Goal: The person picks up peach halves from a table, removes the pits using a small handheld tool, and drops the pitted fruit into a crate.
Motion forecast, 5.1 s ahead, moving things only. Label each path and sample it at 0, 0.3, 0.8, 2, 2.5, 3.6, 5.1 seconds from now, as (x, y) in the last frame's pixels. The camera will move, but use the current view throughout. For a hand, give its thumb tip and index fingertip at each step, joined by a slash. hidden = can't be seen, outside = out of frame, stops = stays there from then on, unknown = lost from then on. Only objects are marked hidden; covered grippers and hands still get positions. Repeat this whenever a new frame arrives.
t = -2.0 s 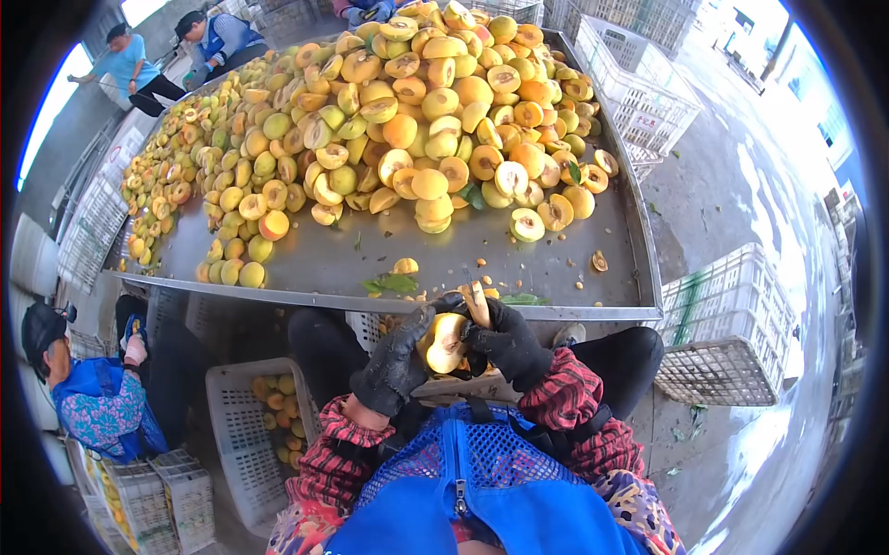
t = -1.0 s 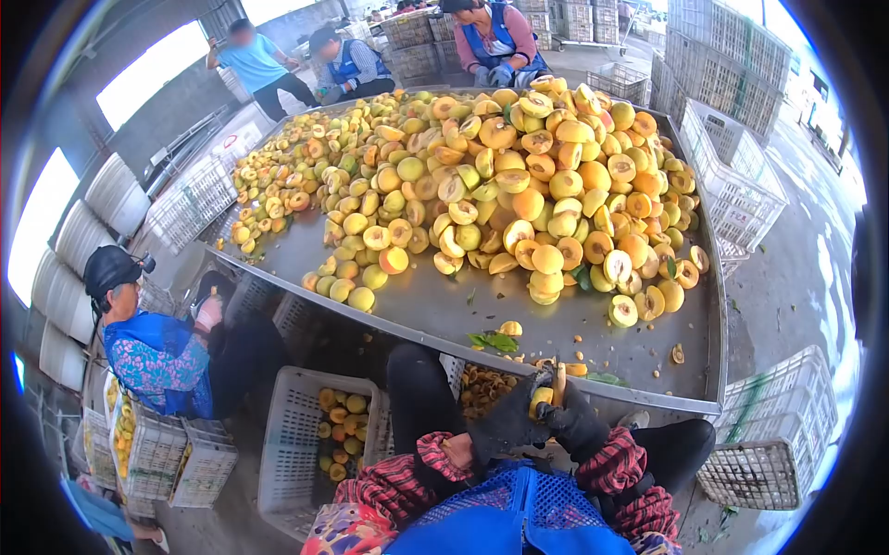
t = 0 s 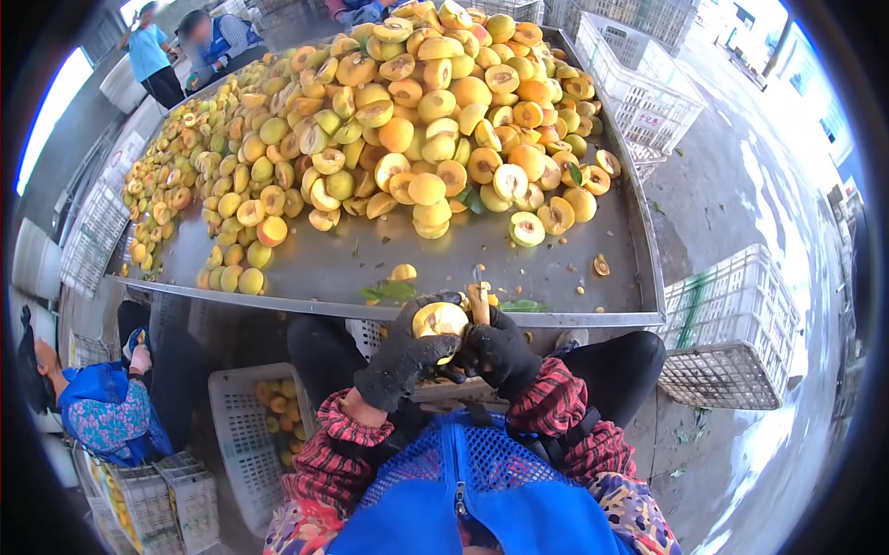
small pitting tool with wooden handle: (479, 304) (483, 296) (459, 317) (422, 329) (426, 344) (426, 351) (435, 363)
pale yellow peach half: (439, 327) (433, 322) (403, 305) (405, 327) (413, 331) (415, 337) (417, 341)
left hand: (454, 342)/(450, 300) (452, 347)/(442, 297) (379, 289)/(418, 276) (406, 309)/(410, 284) (408, 316)/(405, 304) (424, 329)/(418, 302) (409, 314)/(417, 304)
right hand: (464, 331)/(457, 315) (469, 315)/(459, 312) (454, 340)/(443, 338) (433, 360)/(422, 316) (430, 373)/(418, 330) (429, 384)/(434, 377) (435, 389)/(444, 375)

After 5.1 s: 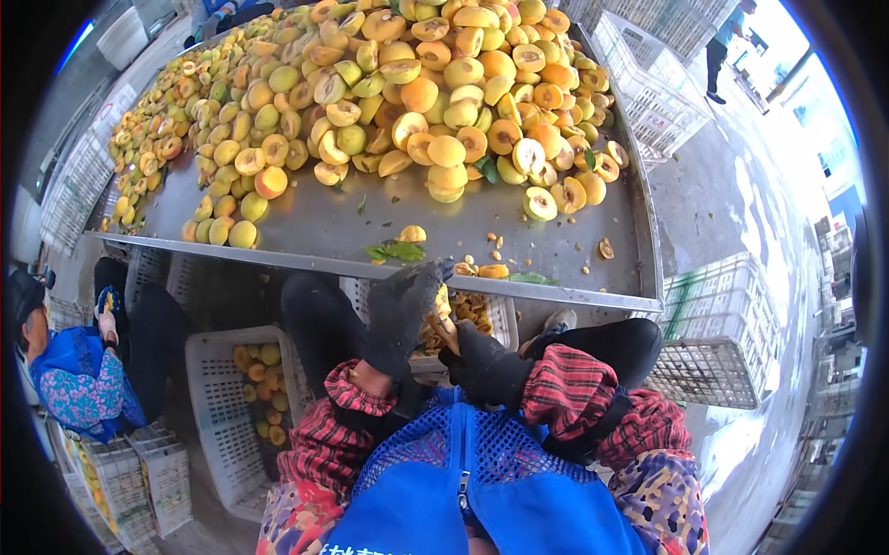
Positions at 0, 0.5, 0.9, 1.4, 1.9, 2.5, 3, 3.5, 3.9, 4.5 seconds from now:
small pitting tool with wooden handle: (447, 332) (442, 338) (439, 341) (437, 343) (427, 346) (425, 344) (421, 346) (406, 343) stops
pale yellow peach half: (439, 304) (441, 305) (431, 316) (428, 322) (424, 317) (411, 319) (413, 325) (407, 313) stops
left hand: (434, 274)/(441, 265) (435, 280)/(444, 271) (430, 293)/(436, 289) (426, 292)/(429, 294) (414, 290)/(420, 288) (415, 310)/(424, 293) (427, 321)/(423, 301) (410, 310)/(400, 290) (416, 314)/(410, 291) (412, 310)/(401, 287)
right hand: (446, 359)/(456, 344) (432, 369)/(432, 356) (442, 375)/(453, 355) (439, 373)/(450, 359) (417, 375)/(423, 364) (419, 376)/(422, 368) (417, 378)/(427, 358) (397, 373)/(396, 369) (410, 373)/(413, 365) (407, 371)/(414, 360)

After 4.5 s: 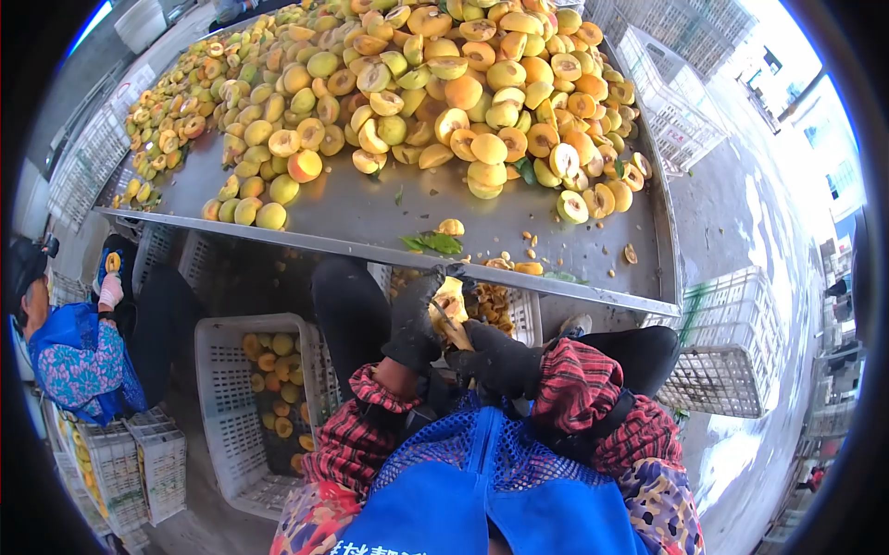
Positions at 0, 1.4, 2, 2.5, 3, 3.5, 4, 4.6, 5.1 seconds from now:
small pitting tool with wooden handle: (453, 329) (462, 320) (480, 287) (487, 311) (474, 312) (522, 306) hidden hidden (564, 256)
pale yellow peach half: (447, 304) (439, 289) (456, 287) (459, 278) (469, 278) (444, 271) hidden hidden hidden
orange-yellow peach half: (368, 161) (368, 161) (368, 161) (368, 161) (368, 161) (368, 161) (368, 161) (367, 150) (530, 271)
left hand: (454, 300)/(444, 277) (416, 269)/(438, 244) (437, 253)/(470, 243) (436, 243)/(456, 225) (453, 259)/(460, 227) (460, 272)/(449, 248) (263, 315)/(239, 304) (383, 149)/(370, 149) (533, 296)/(528, 250)
right hand: (449, 360)/(454, 350) (457, 343)/(444, 339) (469, 321)/(470, 311) (484, 338)/(488, 326) (470, 336)/(470, 327) (513, 333)/(493, 337) (501, 350)/(504, 351) (517, 339)/(514, 344) (537, 288)/(539, 260)

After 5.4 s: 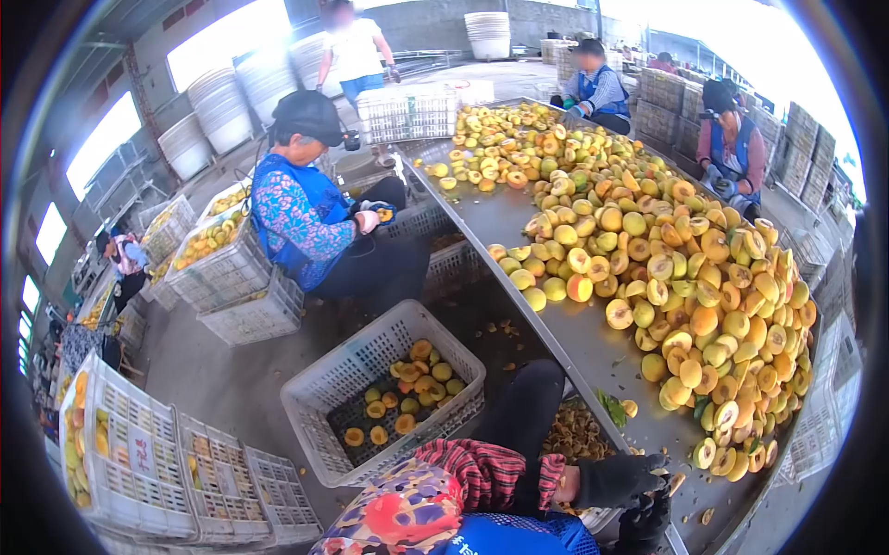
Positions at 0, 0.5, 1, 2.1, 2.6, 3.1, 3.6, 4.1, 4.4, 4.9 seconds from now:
small pitting tool with wooden handle: (675, 486) (671, 485) (673, 472) (629, 472) (614, 468) (610, 467) (604, 465) (613, 463) (618, 464) (619, 477)
orange-yellow peach half: (649, 471) (646, 479) (643, 487) (624, 453) (614, 454) (618, 449) (610, 450) (614, 447) (625, 447) (611, 459)
left hand: (640, 497)/(659, 479) (641, 484)/(656, 475) (629, 434)/(633, 446) (643, 433)/(656, 443) (625, 439)/(636, 443) (631, 433)/(642, 435) (621, 446)/(626, 440) (627, 424)/(634, 438) (630, 418)/(646, 434) (621, 440)/(630, 455)
right hand: (646, 503)/(665, 483) (650, 489)/(647, 483) (652, 491)/(652, 473) (616, 490)/(624, 483) (599, 483)/(607, 468) (591, 483)/(604, 472) (586, 483)/(595, 481) (600, 480)/(591, 469) (606, 476)/(593, 470) (605, 491)/(593, 485)

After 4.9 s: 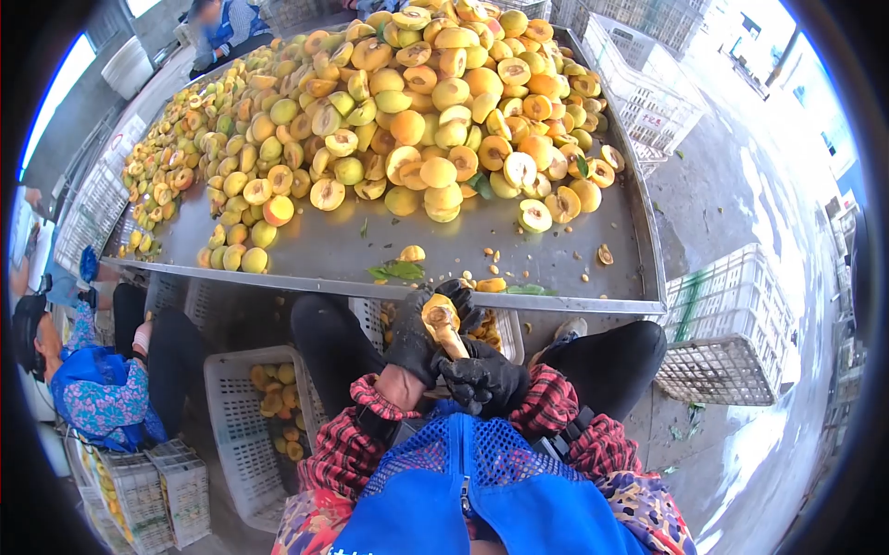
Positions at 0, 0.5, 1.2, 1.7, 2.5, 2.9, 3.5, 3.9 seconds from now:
small pitting tool with wooden handle: (449, 337) (460, 336) (495, 356) (484, 277) (485, 287) (448, 310) (442, 320) (438, 330)
orange-yellow peach half: (439, 315) (253, 369) hidden hidden hidden hidden hidden hidden
yellow peach half: (326, 194) (326, 194) (325, 184) (382, 234) (417, 289) (417, 302) (419, 310) (419, 316)
left hand: (430, 291)/(453, 294) (235, 352)/(240, 342) (340, 188)/(331, 194) (386, 241)/(403, 227) (415, 287)/(434, 255) (401, 274)/(429, 256) (410, 285)/(430, 269) (414, 294)/(434, 288)
right hand: (448, 364)/(435, 366) (457, 351)/(460, 329) (493, 380)/(487, 362) (472, 303)/(467, 290) (466, 313)/(466, 299) (449, 344)/(448, 313) (443, 351)/(441, 320) (445, 364)/(449, 343)

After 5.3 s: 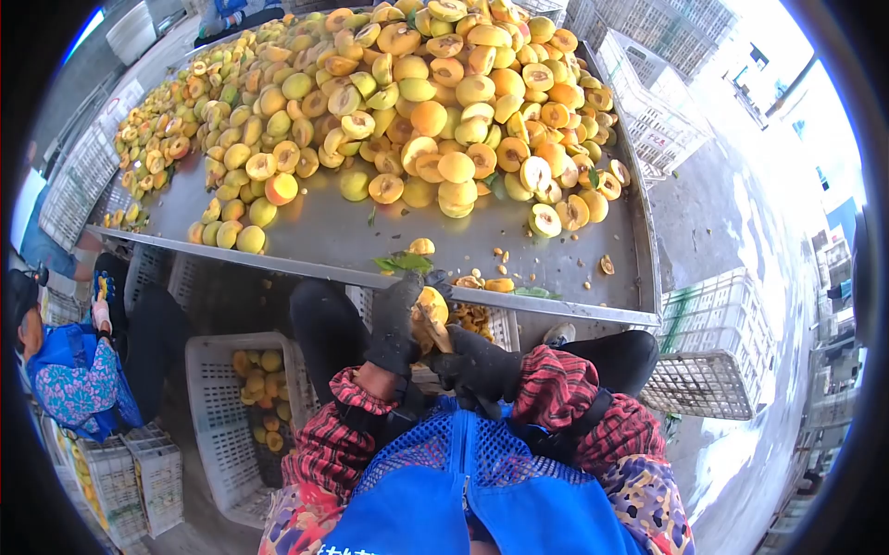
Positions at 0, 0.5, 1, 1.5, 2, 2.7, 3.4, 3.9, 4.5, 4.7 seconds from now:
small pitting tool with wooden handle: (438, 333) (437, 336) (431, 342) (432, 340) (434, 343) (448, 323) (461, 303) (474, 341) (499, 345) (501, 335)
yellow peach half: (429, 309) (426, 308) (425, 315) (426, 315) (423, 321) (397, 327) (443, 354) hidden hidden hidden
yellow peach half: (386, 189) (386, 189) (386, 189) (386, 189) (386, 189) (386, 189) (386, 189) (386, 189) (396, 200) (384, 218)
left hand: (426, 292)/(427, 282) (422, 299)/(420, 283) (419, 295)/(424, 286) (434, 309)/(425, 283) (423, 297)/(428, 291) (392, 305)/(402, 281) (439, 332)/(442, 308) (238, 311)/(231, 305) (398, 202)/(391, 185) (388, 213)/(393, 196)
right hand: (433, 365)/(436, 358) (428, 368)/(435, 357) (427, 370)/(433, 363) (428, 374)/(429, 371) (430, 372)/(432, 365) (436, 351)/(448, 328) (445, 336)/(447, 314) (466, 355)/(473, 351) (492, 361)/(495, 358) (495, 351)/(493, 349)

